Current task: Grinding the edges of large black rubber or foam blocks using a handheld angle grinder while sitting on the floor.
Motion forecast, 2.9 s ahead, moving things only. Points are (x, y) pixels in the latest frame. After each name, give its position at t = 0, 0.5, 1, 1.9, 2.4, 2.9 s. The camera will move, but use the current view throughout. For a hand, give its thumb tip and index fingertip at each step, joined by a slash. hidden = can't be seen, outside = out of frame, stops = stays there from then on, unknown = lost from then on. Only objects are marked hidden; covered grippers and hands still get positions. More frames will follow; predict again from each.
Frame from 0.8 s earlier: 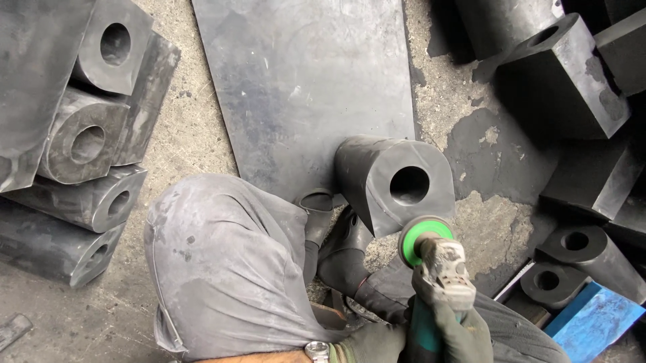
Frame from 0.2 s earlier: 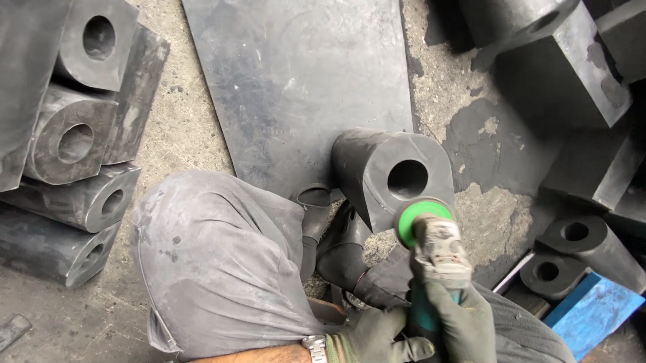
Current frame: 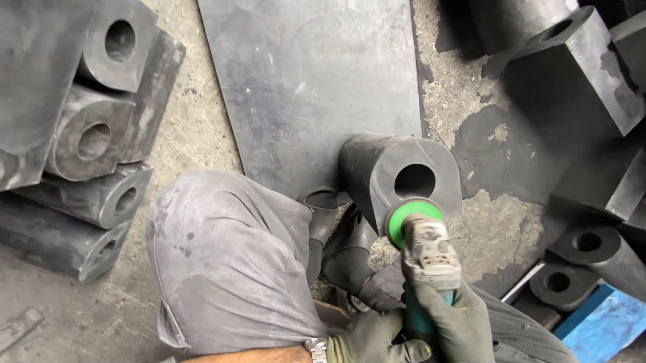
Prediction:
teal angle grinder with green disc: (428, 262) (417, 253) (432, 261) (447, 264) (444, 269) (439, 262)
left hand: (424, 347)/(407, 324) (425, 344)/(413, 320) (430, 346)/(409, 324) (436, 345)/(411, 327) (435, 344)/(414, 326) (433, 335)/(413, 318)

